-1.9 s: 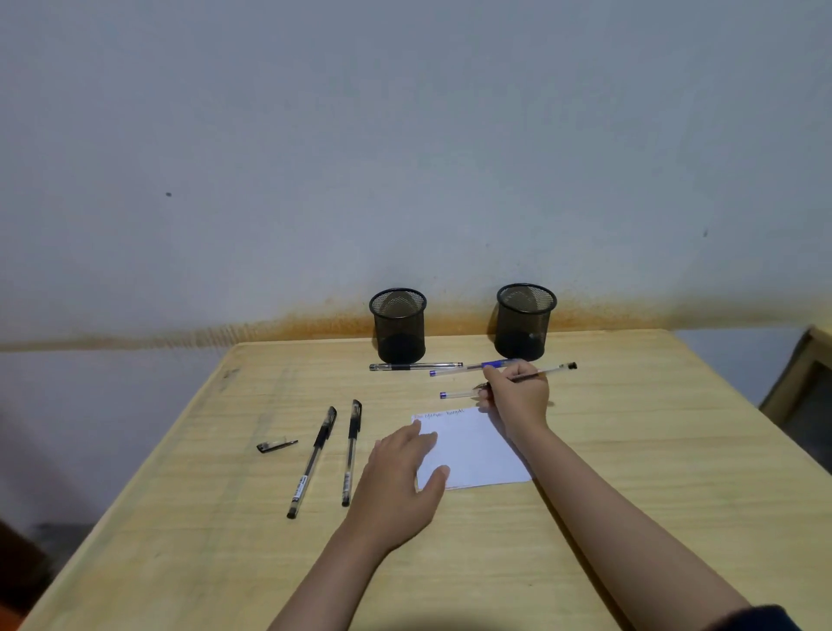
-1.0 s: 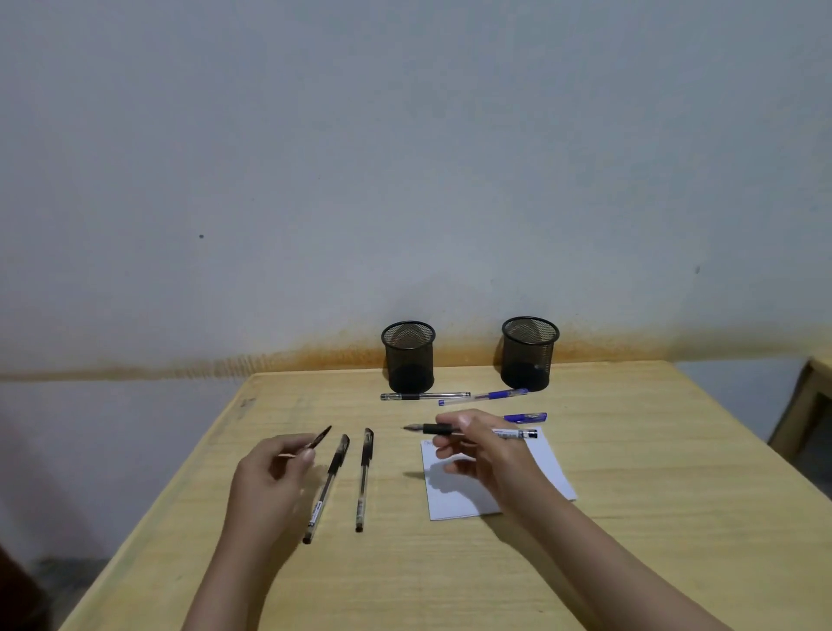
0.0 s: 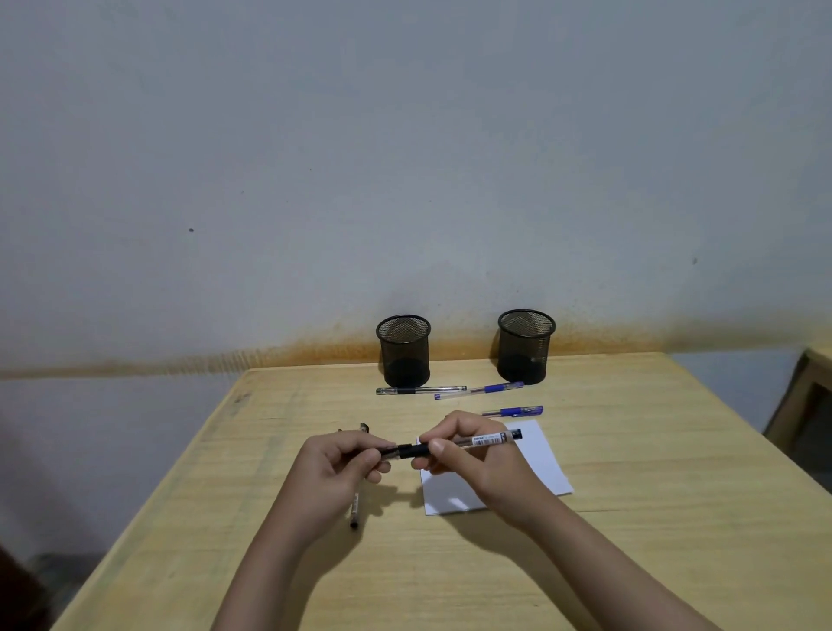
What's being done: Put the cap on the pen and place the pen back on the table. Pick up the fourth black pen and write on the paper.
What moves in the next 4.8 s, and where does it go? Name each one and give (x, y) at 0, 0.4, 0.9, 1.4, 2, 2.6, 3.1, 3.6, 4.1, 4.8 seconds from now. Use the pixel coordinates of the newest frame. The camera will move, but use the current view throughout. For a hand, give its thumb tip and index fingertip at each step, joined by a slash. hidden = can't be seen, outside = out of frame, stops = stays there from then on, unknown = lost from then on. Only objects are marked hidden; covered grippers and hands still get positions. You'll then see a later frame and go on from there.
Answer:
black gel pen: (458, 444) (439, 456) (406, 454) (376, 463) (383, 460) (379, 470) stops
black pen cap: (391, 453) (380, 458) (378, 431) (399, 427) (370, 432) (377, 428) stops
black gel pen: (421, 390) (421, 390) (421, 390) (421, 390) (421, 390) (416, 390) (420, 390) (416, 389) (447, 413) (513, 398)
black pen cap: (386, 392) (386, 392) (386, 392) (386, 392) (386, 392) (384, 390) (384, 392) (378, 388) (399, 420) (489, 436)
left hand: (373, 450)/(395, 447) (360, 451)/(383, 458) (306, 450)/(298, 438) (296, 461)/(288, 443) (296, 462)/(288, 445) (297, 460)/(289, 439) (296, 458)/(286, 430) (296, 457)/(286, 430) (407, 465)/(393, 412) (491, 432)/(490, 454)
right hand: (428, 442)/(423, 444) (407, 453)/(403, 458) (398, 458)/(383, 442) (369, 465)/(367, 444) (364, 473)/(366, 455) (414, 394)/(415, 380) (432, 381)/(425, 376) (416, 385)/(417, 383) (453, 417)/(462, 394) (500, 386)/(497, 415)

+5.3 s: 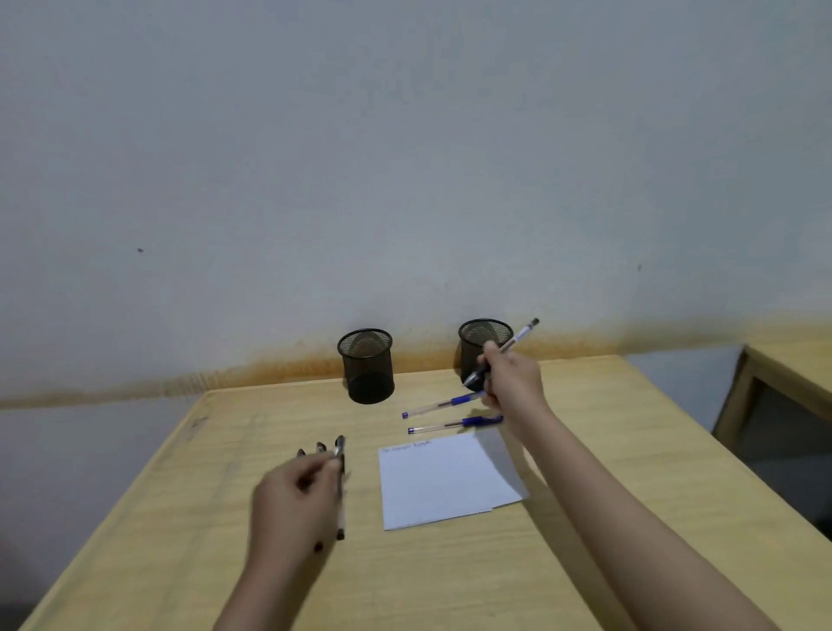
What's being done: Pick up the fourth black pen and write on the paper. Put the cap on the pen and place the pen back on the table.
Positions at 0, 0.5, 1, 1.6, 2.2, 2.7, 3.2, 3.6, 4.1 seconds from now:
black gel pen: (502, 350) (482, 391) (478, 416) (476, 417) (476, 416) (476, 415) (483, 414) (508, 414) (457, 428)
black pen cap: (335, 454) (283, 484) (237, 511) stops
left hand: (332, 458)/(346, 462) (247, 495)/(229, 475) (454, 490)/(435, 447) (456, 492)/(438, 448) (455, 491)/(438, 448) (454, 491)/(437, 448) (454, 492)/(437, 448) (362, 464)/(360, 437) (234, 510)/(238, 510)
right hand: (487, 345)/(479, 365) (451, 392)/(458, 406) (444, 411)/(454, 430) (439, 418)/(448, 432) (444, 420)/(451, 434) (451, 419)/(456, 432) (461, 414)/(462, 431) (475, 399)/(475, 414) (427, 428)/(421, 422)

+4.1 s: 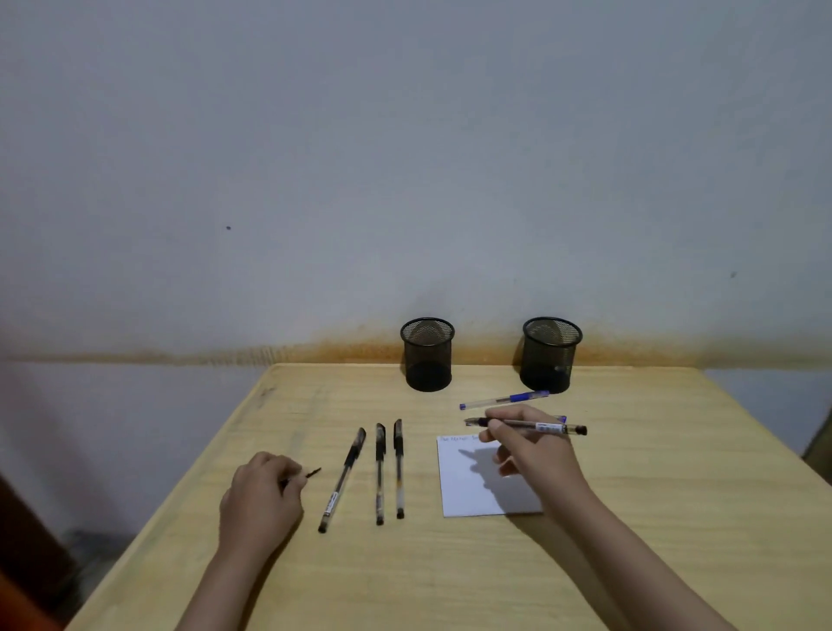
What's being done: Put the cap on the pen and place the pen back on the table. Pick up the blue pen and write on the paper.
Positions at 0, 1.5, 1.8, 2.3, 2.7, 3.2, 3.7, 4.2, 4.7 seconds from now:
black gel pen: (526, 425) (527, 458) (534, 445) (534, 465) (794, 538) outside hidden hidden hidden
black pen cap: (306, 476) (457, 478) (469, 462) (487, 461) (722, 508) outside hidden hidden hidden
left hand: (301, 477)/(305, 478) (452, 486)/(461, 479) (467, 469)/(477, 467) (491, 468)/(503, 465) (733, 535)/(731, 491) outside outside (559, 507)/(550, 479) (485, 511)/(480, 477)
right hand: (492, 421)/(487, 415) (484, 470)/(492, 465) (495, 458)/(499, 440) (521, 468)/(514, 452) (771, 538)/(764, 523) outside outside (600, 451)/(594, 443) (529, 420)/(520, 413)

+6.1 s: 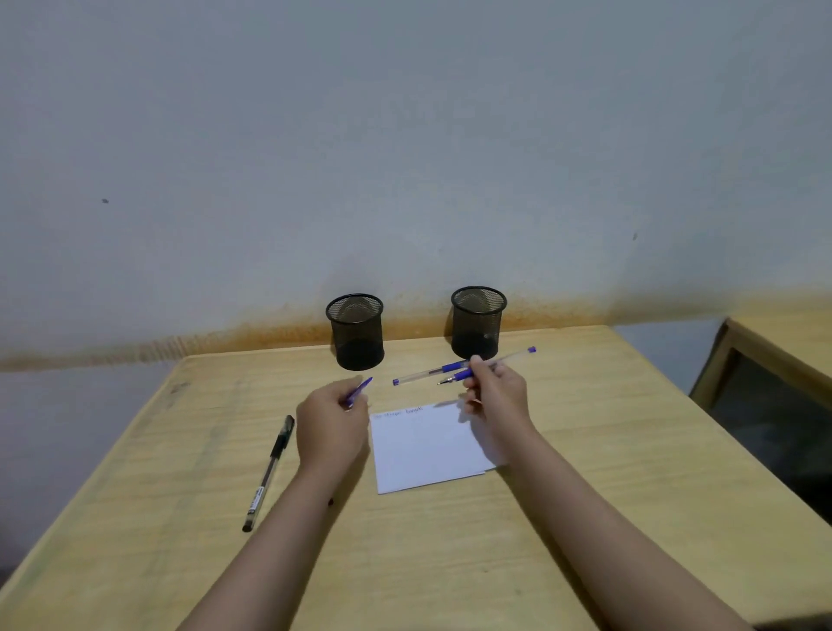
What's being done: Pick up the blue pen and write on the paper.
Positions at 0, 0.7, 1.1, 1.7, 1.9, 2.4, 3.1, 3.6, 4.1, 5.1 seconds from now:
blue gel pen: (487, 366) (480, 379) (484, 376) (473, 382) stops
blue pen cap: (359, 389) (377, 409) stops
left hand: (357, 395)/(360, 380) (430, 449)/(424, 420) (429, 450)/(420, 417) (438, 459)/(423, 415) (440, 460)/(424, 417) (444, 459)/(423, 417) (443, 459)/(425, 414) (442, 459)/(424, 415) (445, 460)/(425, 416) (440, 456)/(424, 418)
right hand: (471, 361)/(465, 375) (459, 375)/(458, 386) (456, 369)/(459, 378) (436, 374)/(449, 386) (432, 368)/(441, 384) (438, 381)/(447, 389) (439, 388)/(447, 393) stops

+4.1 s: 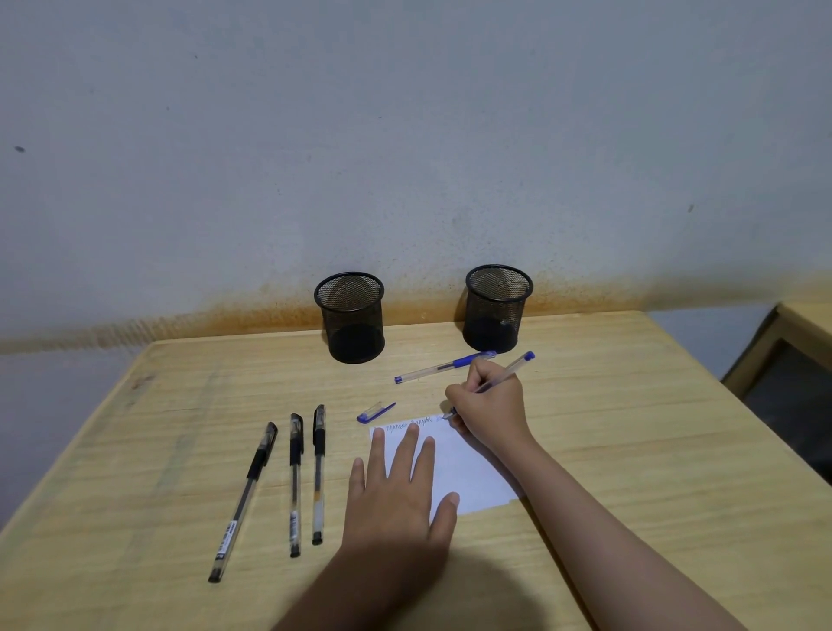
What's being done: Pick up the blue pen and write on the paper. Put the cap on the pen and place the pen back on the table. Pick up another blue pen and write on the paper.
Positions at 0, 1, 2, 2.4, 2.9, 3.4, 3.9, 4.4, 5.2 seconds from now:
blue gel pen: (490, 384) (492, 384) (570, 417) (553, 421) (563, 426) (571, 498) (512, 488) (571, 461) (557, 468)
blue pen cap: (376, 412) (376, 412) (429, 393) (439, 406) (440, 411) (449, 463) (410, 443) (525, 407) hidden
blue pen cap: (486, 355) (486, 355) (486, 355) (486, 355) (486, 355) (486, 355) (486, 355) (486, 355) (468, 384)
left hand: (459, 489)/(433, 427) (452, 481)/(432, 429) (425, 399)/(433, 396) (442, 409)/(453, 404) (442, 409)/(458, 407) (460, 471)/(480, 467) (418, 454)/(439, 453) (477, 473)/(470, 425) (474, 494)/(461, 446)
right hand: (454, 389)/(463, 395) (457, 389)/(467, 395) (491, 403)/(501, 401) (484, 416)/(491, 408) (494, 419)/(501, 411) (495, 486)/(500, 470) (538, 504)/(530, 462) (558, 449)/(553, 443) (466, 357)/(458, 345)

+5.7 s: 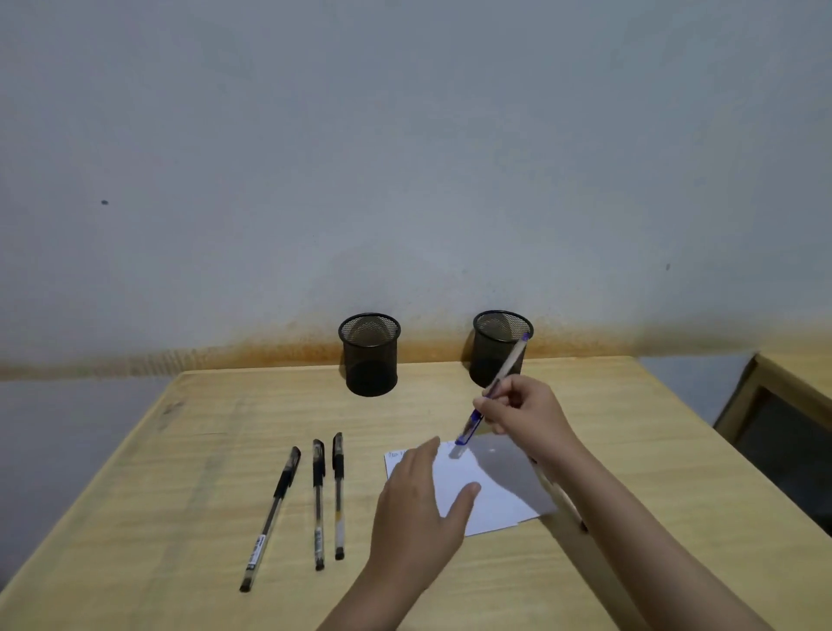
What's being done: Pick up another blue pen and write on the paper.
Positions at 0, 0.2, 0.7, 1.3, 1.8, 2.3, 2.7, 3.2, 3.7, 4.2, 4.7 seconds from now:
blue gel pen: (494, 389) (484, 429) (476, 431) (482, 427) (555, 390) (532, 403) (555, 429) (509, 427) stops
blue pen cap: (464, 436) (452, 472) (447, 480) (456, 478) (399, 448) (396, 441) stops
left hand: (475, 477)/(439, 427) (472, 478)/(447, 438) (464, 471)/(464, 471) (470, 465)/(477, 462) (397, 443)/(405, 437) (427, 438)/(426, 420) (482, 507)/(465, 456) (493, 529)/(464, 463) (496, 536)/(468, 461) stops
right hand: (475, 400)/(486, 406) (467, 436)/(473, 441) (461, 435)/(468, 442) (462, 427)/(471, 441) (535, 387)/(532, 400) (510, 405)/(516, 416) (513, 416)/(512, 421) (469, 430)/(482, 438) (465, 435)/(477, 441) (469, 435)/(483, 440) (471, 434)/(484, 440)

